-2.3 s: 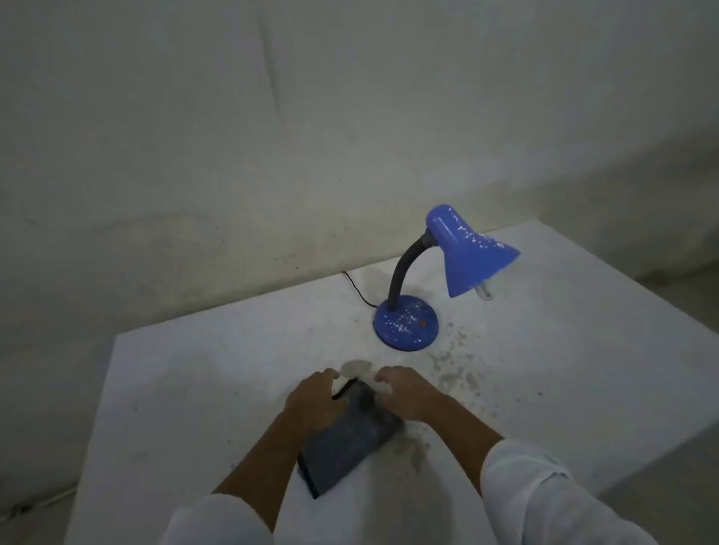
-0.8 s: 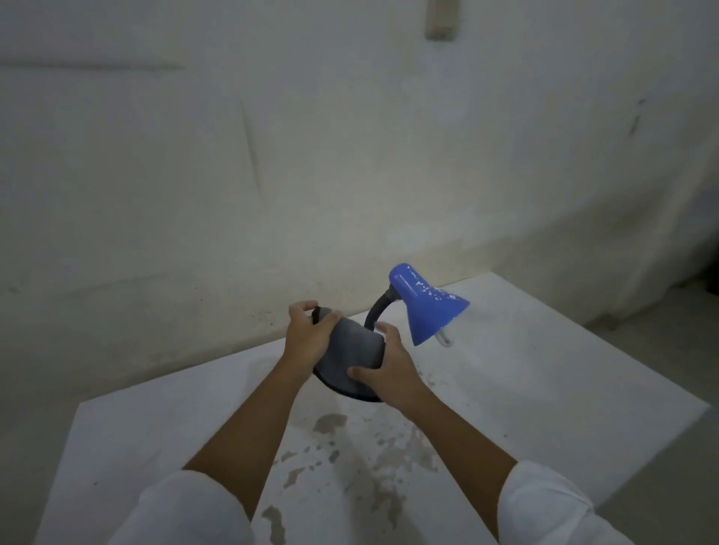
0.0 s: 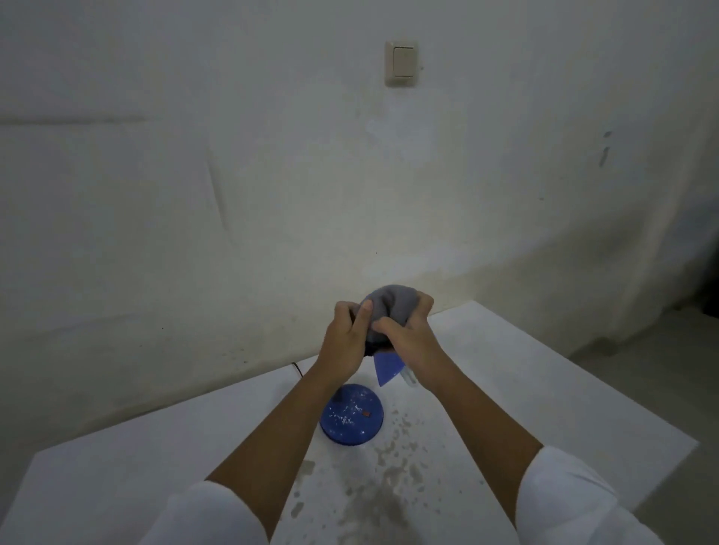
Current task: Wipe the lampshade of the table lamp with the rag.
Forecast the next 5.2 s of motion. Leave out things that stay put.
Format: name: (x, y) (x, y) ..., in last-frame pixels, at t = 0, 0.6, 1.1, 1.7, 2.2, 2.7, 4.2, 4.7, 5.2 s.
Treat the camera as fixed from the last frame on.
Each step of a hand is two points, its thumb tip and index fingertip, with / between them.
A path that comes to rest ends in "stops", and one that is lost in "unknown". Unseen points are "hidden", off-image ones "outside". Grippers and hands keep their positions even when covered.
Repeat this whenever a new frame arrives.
gray rag with black and purple trim: (389, 312) (419, 285) (382, 296) (399, 306) (398, 307) (401, 308) (430, 307) (445, 313) (449, 321)
left hand: (369, 301)/(366, 316) (367, 309)/(353, 305) (359, 308)/(361, 320) stops
right hand: (374, 323)/(402, 298) (414, 289)/(411, 277) (386, 305)/(376, 294) (408, 309)/(392, 303) (404, 307)/(393, 304) (405, 305)/(391, 305) (424, 308)/(418, 301) (445, 316)/(446, 315) (448, 312)/(441, 317)

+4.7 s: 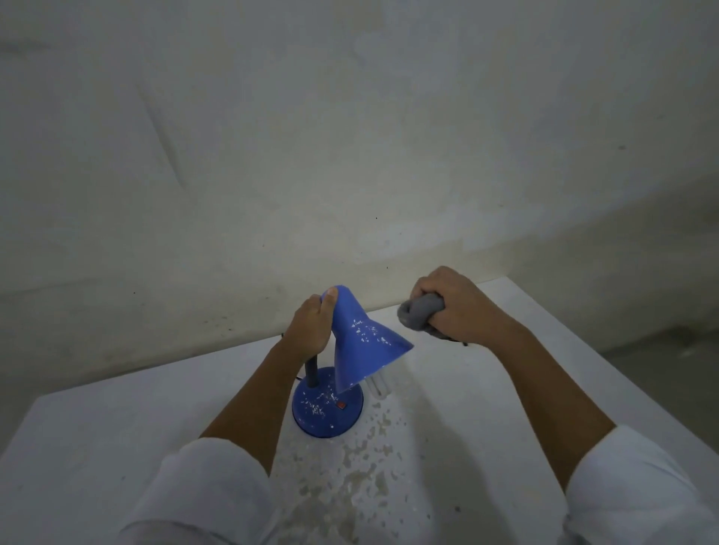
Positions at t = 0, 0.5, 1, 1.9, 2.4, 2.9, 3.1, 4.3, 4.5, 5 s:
gray rag with black and purple trim: (424, 314) (423, 327) (391, 344) (376, 311) (401, 305) (437, 349) (391, 305) (414, 346) (385, 312) (400, 294)
left hand: (333, 286)/(335, 306) (333, 287)/(335, 311) (348, 288)/(337, 319) (337, 287)/(333, 315) (336, 290)/(335, 314) (335, 288)/(334, 313) (338, 289)/(333, 316) (337, 292)/(334, 319) (336, 291)/(332, 318) (345, 277)/(337, 264)
right hand: (426, 316)/(422, 319) (425, 314)/(411, 323) (404, 333)/(375, 346) (387, 315)/(362, 304) (403, 310)/(390, 294) (417, 324)/(420, 331) (385, 289)/(379, 281) (394, 324)/(398, 334) (382, 298)/(373, 297) (406, 263)/(412, 269)

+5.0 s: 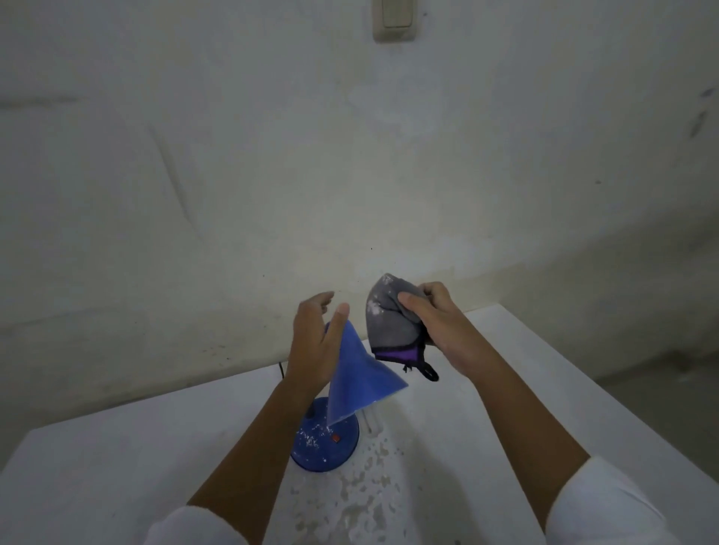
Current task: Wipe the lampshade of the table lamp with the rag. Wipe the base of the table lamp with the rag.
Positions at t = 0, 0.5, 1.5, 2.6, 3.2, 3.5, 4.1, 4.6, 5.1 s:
gray rag with black and purple trim: (394, 321) (338, 316) (360, 405) (298, 386) (296, 489) (285, 473) (268, 462) (273, 420) (300, 424)
left hand: (342, 306)/(334, 293) (338, 292)/(323, 290) (385, 410)/(386, 413) (318, 364)/(309, 363) (323, 452)/(326, 446) (288, 426)/(288, 426) (268, 435)/(263, 434) (280, 403)/(277, 392) (303, 432)/(296, 422)
right hand: (400, 292)/(405, 298) (405, 314)/(402, 321) (400, 376)/(399, 385) (399, 362)/(397, 367) (399, 365)/(397, 366) (413, 379)/(410, 380) (360, 445)/(356, 445) (341, 440)/(344, 418) (342, 440)/(344, 418)

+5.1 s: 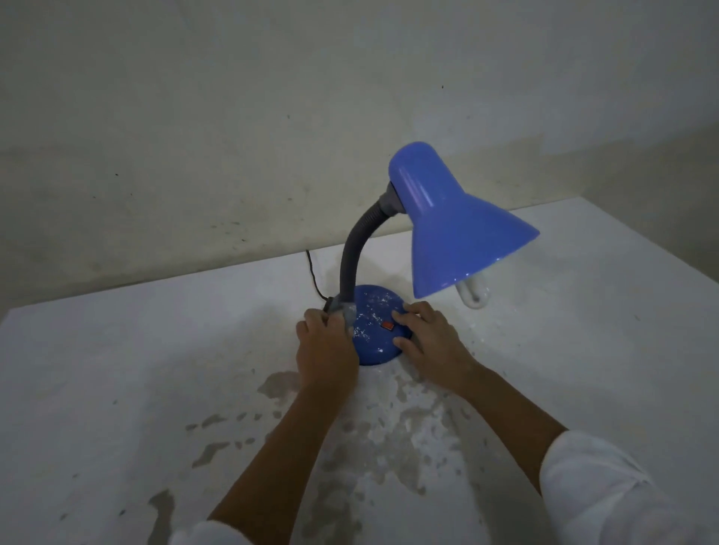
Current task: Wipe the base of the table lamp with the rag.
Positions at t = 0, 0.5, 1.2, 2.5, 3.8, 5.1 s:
gray rag with black and purple trim: (340, 314) (325, 328) (401, 373) (430, 370) (360, 335) (369, 289)
left hand: (346, 322)/(335, 312) (323, 308)/(322, 311) (407, 344)/(399, 336) (390, 339)/(387, 327) (335, 346)/(331, 326) (359, 348)/(332, 322)
right hand: (395, 335)/(394, 311) (398, 336)/(396, 312) (440, 325)/(424, 323) (438, 358)/(432, 355) (349, 339)/(335, 324) (362, 297)/(350, 291)

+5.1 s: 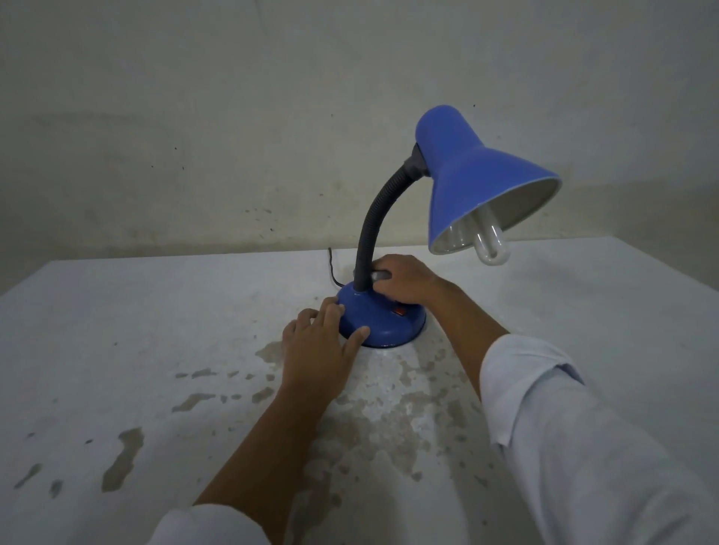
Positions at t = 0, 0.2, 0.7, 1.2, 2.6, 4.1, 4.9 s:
gray rag with black and purple trim: (383, 275) (391, 284) (421, 272) (422, 299) (405, 334) (407, 330) (384, 369)
left hand: (365, 324)/(341, 299) (364, 324)/(342, 301) (364, 323)/(342, 303) (364, 323)/(342, 304) (346, 320)/(340, 306) (333, 300)/(347, 320) (352, 324)/(335, 329)
right hand: (375, 280)/(365, 276) (384, 283)/(372, 279) (417, 281)/(406, 267) (415, 310)/(405, 291) (403, 334)/(401, 324) (392, 327)/(391, 307) (398, 350)/(406, 315)

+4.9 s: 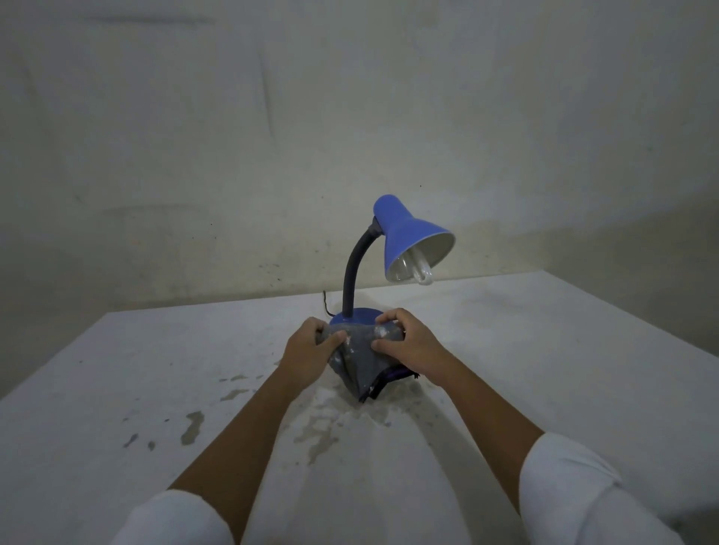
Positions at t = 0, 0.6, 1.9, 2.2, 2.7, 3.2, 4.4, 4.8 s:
gray rag with black and purple trim: (363, 356) (358, 357) (370, 309) (385, 308) (366, 320) (317, 323) (339, 307) (351, 322)
left hand: (342, 329)/(331, 333) (331, 317)/(323, 313) (360, 307)/(370, 297) (374, 304)/(374, 297) (359, 327)/(363, 312) (316, 318)/(321, 311) (332, 310)/(342, 303) (339, 322)/(349, 313)
right hand: (370, 341)/(375, 321) (382, 337)/(390, 339) (380, 325)/(381, 316) (381, 325)/(381, 318) (382, 326)/(382, 309) stops

